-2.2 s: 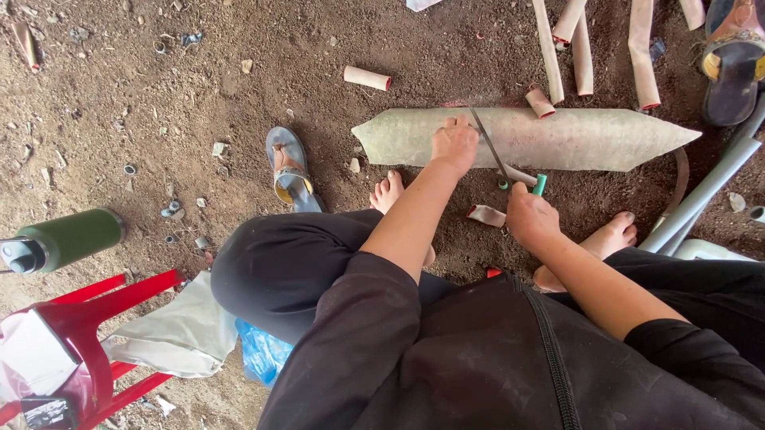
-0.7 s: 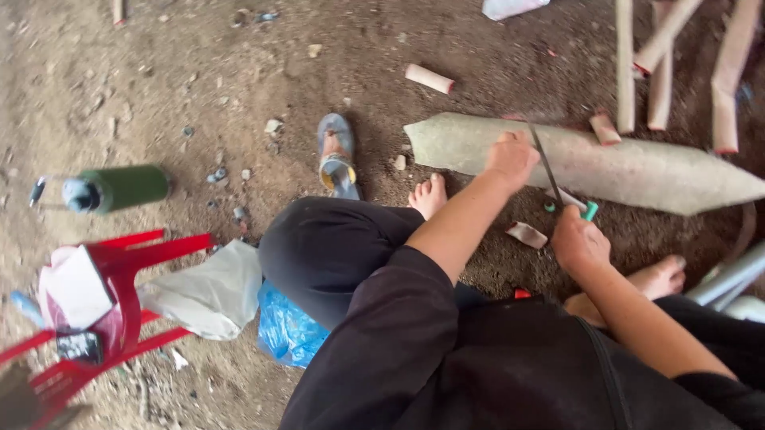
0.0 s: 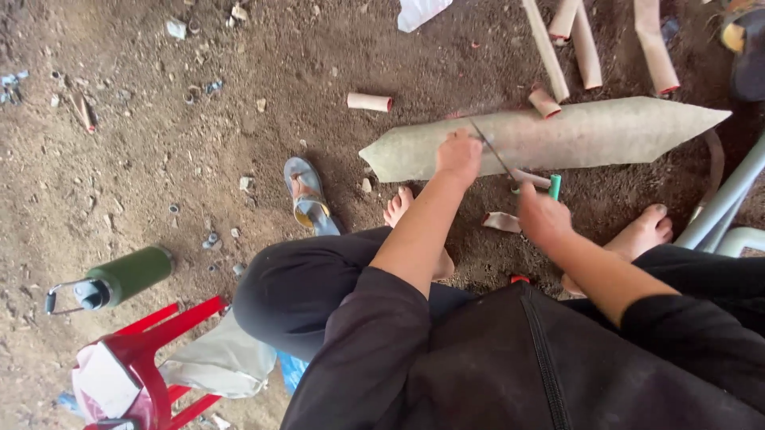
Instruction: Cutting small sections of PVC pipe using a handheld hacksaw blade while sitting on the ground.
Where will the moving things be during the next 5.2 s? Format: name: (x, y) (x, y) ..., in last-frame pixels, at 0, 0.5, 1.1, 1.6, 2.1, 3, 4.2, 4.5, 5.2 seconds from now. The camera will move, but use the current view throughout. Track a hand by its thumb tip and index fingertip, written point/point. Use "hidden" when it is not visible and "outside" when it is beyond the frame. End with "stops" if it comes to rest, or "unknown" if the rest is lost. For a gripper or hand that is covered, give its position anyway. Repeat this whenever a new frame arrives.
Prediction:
hacksaw blade: (493, 149) (496, 130) (490, 142) (515, 136) (490, 144) (480, 138) (493, 148) (496, 145) (479, 136)
short grey PVC pipe piece: (477, 139) (476, 134) (476, 136) (477, 139) (475, 136) (478, 143) (473, 138) (477, 136) (465, 124)
left hand: (470, 149)/(467, 151) (467, 146)/(463, 146) (467, 147)/(466, 148) (466, 149)/(465, 152) (466, 145)/(463, 145) (467, 148)/(466, 149) (463, 147)/(462, 147) (467, 147)/(467, 147) (462, 134)/(459, 138)
right hand: (521, 197)/(525, 193) (518, 184)/(528, 186) (512, 183)/(519, 181) (531, 197)/(538, 204) (518, 198)/(526, 199) (498, 181)/(504, 179) (527, 199)/(533, 193) (528, 207)/(525, 163) (518, 195)/(501, 150)

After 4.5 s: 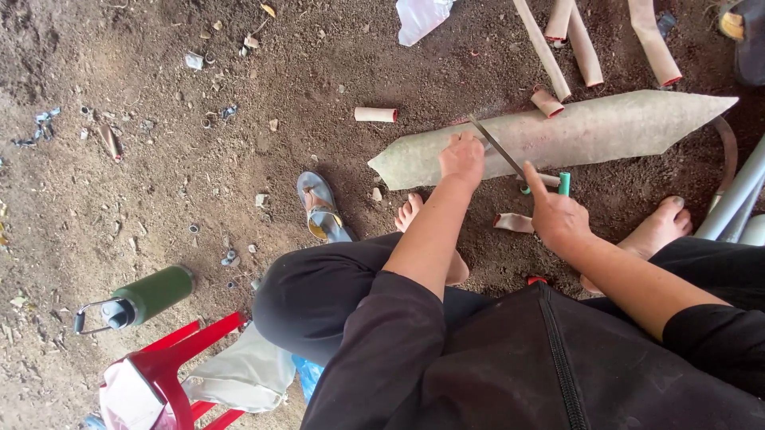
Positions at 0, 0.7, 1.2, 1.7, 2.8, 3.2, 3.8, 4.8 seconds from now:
hacksaw blade: (500, 149) (483, 143) (484, 89) (454, 84) (451, 69) (449, 65) (464, 35) (511, 2)
short grey PVC pipe piece: (482, 143) (470, 132) (434, 140) (463, 143) (472, 142) (466, 138) (474, 124) (498, 100)
left hand: (473, 154)/(473, 154) (468, 142)/(465, 147) (438, 154)/(430, 155) (466, 163)/(453, 150) (486, 149)/(473, 154) (485, 145)/(475, 153) (496, 137)/(484, 149) (513, 103)/(507, 87)
right hand: (537, 208)/(530, 165) (527, 197)/(506, 154) (503, 136)/(502, 135) (469, 131)/(481, 128) (466, 124)/(492, 113) (464, 119)/(488, 129) (474, 91)/(502, 102) (501, 60)/(515, 80)

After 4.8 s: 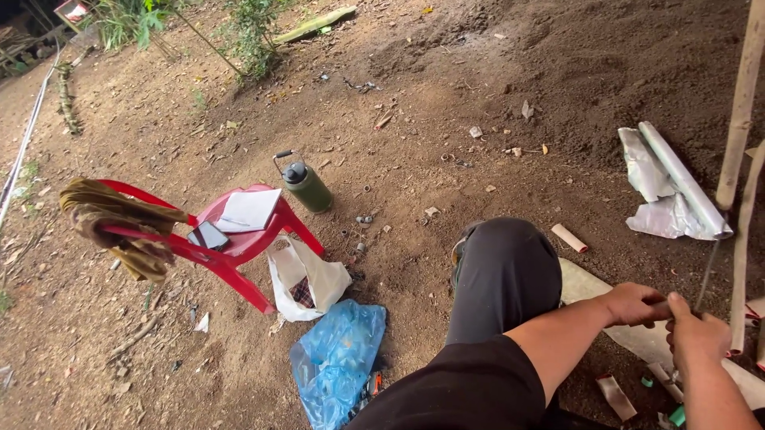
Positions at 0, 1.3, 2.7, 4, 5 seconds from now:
hacksaw blade: (709, 269) (699, 306) (633, 336) (618, 373) (627, 355)
short grey PVC pipe piece: (660, 309) (652, 338) (609, 358) (574, 350) (574, 354)
left hand: (678, 313)/(667, 312) (658, 350)/(648, 340) (608, 370)/(608, 360) (576, 363)/(583, 355) (576, 365)/(576, 361)
right hand: (675, 294)/(674, 316) (667, 334)/(659, 348) (628, 380)/(639, 383) (613, 396)/(618, 401) (630, 402)/(628, 404)

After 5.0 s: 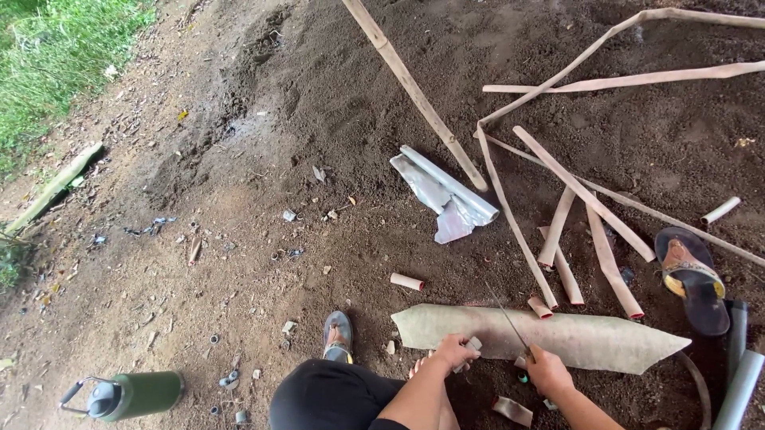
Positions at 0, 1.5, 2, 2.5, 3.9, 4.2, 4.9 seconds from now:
short grey PVC pipe piece: (472, 345) (442, 332) (457, 343) (451, 337) (439, 331) stops
left hand: (477, 356)/(477, 350) (433, 335)/(436, 338) (451, 342)/(447, 349) (444, 339)/(439, 343) (433, 334)/(430, 341) (432, 333)/(427, 334) (434, 333)/(428, 332)
right hand: (529, 360)/(529, 362) (533, 360)/(533, 359) (528, 353)/(532, 353) (531, 354)/(531, 348) (536, 363)/(536, 358) (535, 358)/(535, 349) (534, 355)/(536, 347)

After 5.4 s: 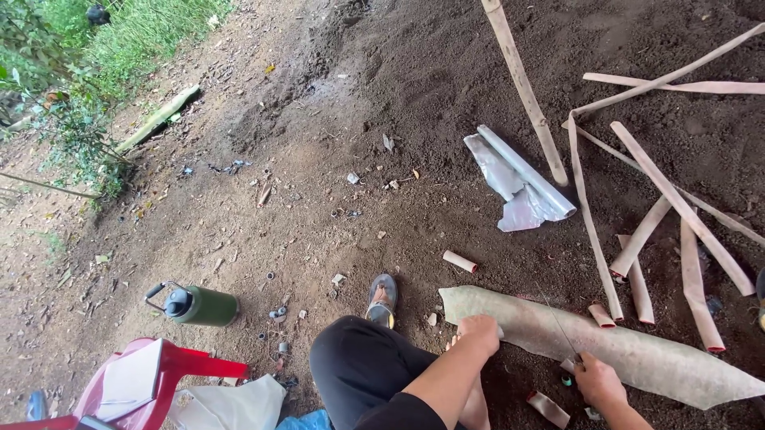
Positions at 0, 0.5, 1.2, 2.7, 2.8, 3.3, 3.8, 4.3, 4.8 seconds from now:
hacksaw blade: (559, 325) (570, 335) (570, 336) hidden hidden hidden hidden hidden hidden
short grey PVC pipe piece: (498, 332) (477, 316) (481, 323) (480, 330) (480, 327) (476, 324) (473, 321) (470, 319) hidden
left hand: (498, 337)/(487, 340) (477, 320)/(469, 324) (473, 327)/(468, 328) (471, 336)/(468, 334) (471, 335)/(467, 333) (461, 312)/(455, 318) (464, 323)/(456, 320) stops
right hand: (573, 366)/(578, 358) (581, 369)/(582, 365) (576, 370)/(581, 366) (570, 366)/(575, 365) (570, 366)/(575, 367) (574, 369)/(578, 370) (573, 375)/(580, 378) (574, 370)/(575, 364) (577, 368)/(578, 364)

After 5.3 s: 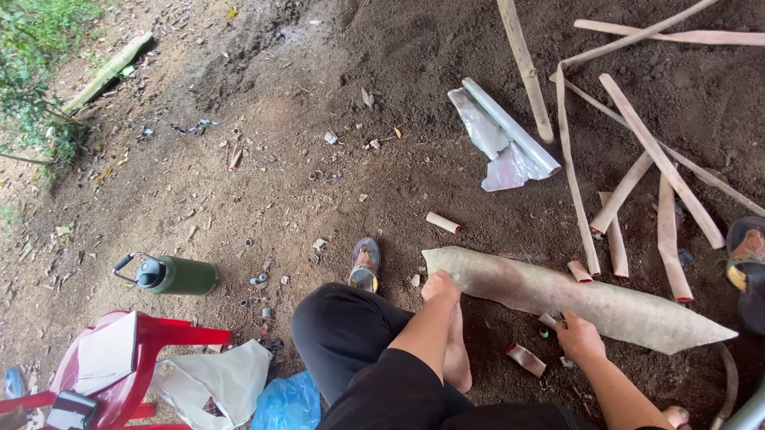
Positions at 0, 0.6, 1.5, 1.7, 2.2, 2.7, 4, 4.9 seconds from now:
hacksaw blade: hidden hidden hidden hidden (513, 286) (504, 268) (507, 271) (550, 269)
short grey PVC pipe piece: hidden (461, 282) hidden hidden (476, 286) (481, 282) (483, 279) (493, 273)
left hand: (450, 283)/(447, 285) (457, 286)/(452, 285) (465, 296)/(456, 291) (469, 298)/(460, 288) (482, 297)/(477, 292) (486, 296)/(482, 288) (487, 289)/(482, 282) (499, 282)/(489, 278)
right hand: (560, 326)/(560, 319) (563, 325)/(566, 323) (550, 309)/(549, 306) (539, 306)/(534, 303) (535, 310)/(525, 304) (538, 302)/(529, 297) (542, 307)/(535, 300) (566, 311)/(567, 301)

